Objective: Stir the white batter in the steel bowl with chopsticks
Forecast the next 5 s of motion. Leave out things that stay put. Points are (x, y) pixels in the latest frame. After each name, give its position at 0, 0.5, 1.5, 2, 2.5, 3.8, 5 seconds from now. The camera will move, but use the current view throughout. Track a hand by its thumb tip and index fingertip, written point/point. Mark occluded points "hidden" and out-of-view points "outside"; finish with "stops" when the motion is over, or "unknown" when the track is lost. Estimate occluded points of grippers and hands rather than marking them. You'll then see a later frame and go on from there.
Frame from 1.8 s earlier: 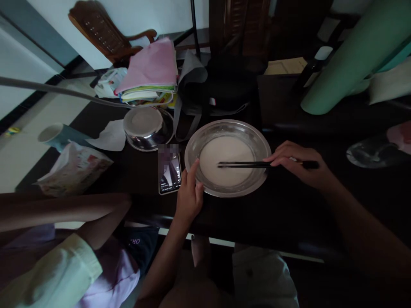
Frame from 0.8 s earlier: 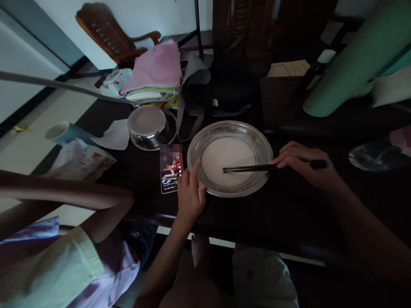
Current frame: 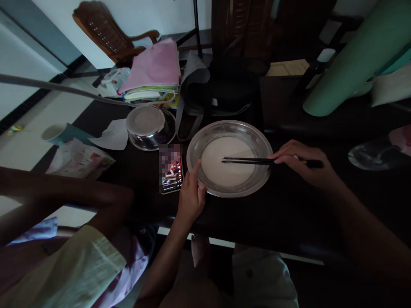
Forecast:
pair of black chopsticks: (273, 162) (289, 162) (284, 161) (290, 164) (283, 162) (270, 162) (284, 158)
right hand: (283, 156)/(279, 165) (290, 151)/(285, 164) (289, 153)/(285, 164) (294, 153)/(290, 166) (287, 153)/(283, 164) (281, 158)/(277, 165) (289, 152)/(284, 163)

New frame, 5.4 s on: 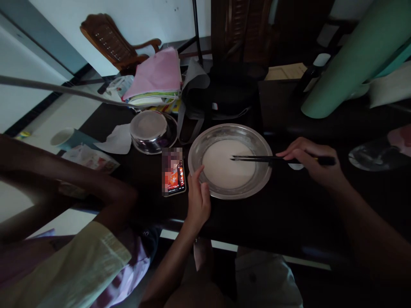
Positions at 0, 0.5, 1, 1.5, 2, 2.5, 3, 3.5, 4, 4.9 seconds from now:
pair of black chopsticks: (283, 159) (279, 167) (275, 161) (285, 166) (273, 163) (288, 165) (271, 166) (289, 163) (274, 168) (288, 165)
right hand: (287, 152)/(282, 164) (287, 156)/(281, 169) (283, 157)/(278, 166) (287, 154)/(282, 167) (283, 158)/(278, 167) (289, 154)/(284, 167) (283, 160)/(278, 168) (291, 153)/(285, 167) (285, 159)/(279, 169) (289, 154)/(285, 167)

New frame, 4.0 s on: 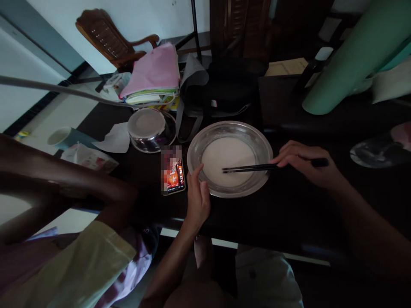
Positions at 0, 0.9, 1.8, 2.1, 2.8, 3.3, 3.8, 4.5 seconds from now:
pair of black chopsticks: (275, 166) (289, 162) (272, 163) (276, 167) (284, 165) (283, 164) (280, 160) (273, 161)
left hand: (204, 181)/(202, 166) (204, 182)/(203, 166) (204, 181)/(203, 166) (205, 181)/(203, 166) (205, 179)/(204, 167) (201, 172)/(200, 161) stops

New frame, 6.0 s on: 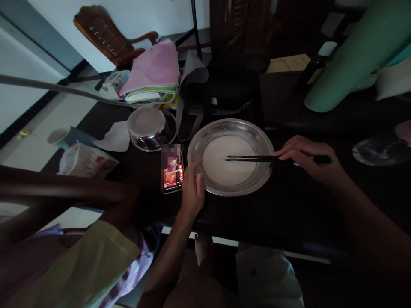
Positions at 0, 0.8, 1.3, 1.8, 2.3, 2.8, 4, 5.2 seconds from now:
pair of black chopsticks: (278, 158) (289, 159) (276, 166) (281, 157) (287, 164) (272, 163) (288, 158) (280, 167)

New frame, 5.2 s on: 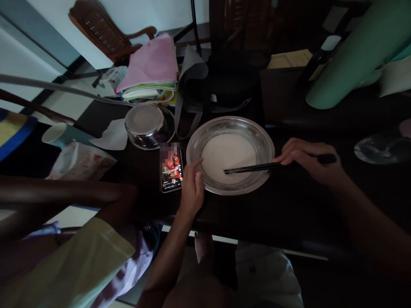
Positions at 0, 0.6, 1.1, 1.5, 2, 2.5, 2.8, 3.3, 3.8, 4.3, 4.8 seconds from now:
pair of black chopsticks: (280, 165) (287, 159) (274, 166) (271, 164) (278, 155) (285, 164) (290, 159) (272, 163) (278, 155) (290, 160) (271, 162)

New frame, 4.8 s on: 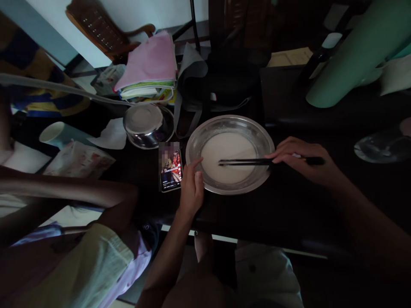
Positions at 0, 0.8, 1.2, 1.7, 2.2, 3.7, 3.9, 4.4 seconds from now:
pair of black chopsticks: (272, 162) (275, 157) (278, 155) (291, 159) (273, 162) (273, 158) (289, 161) (275, 157)
right hand: (282, 155)/(277, 163) (284, 153)/(278, 160) (286, 150)/(280, 159) (291, 147)/(285, 161) (284, 154)/(279, 163) (283, 154)/(278, 162) (290, 148)/(285, 163) (284, 152)/(279, 161)

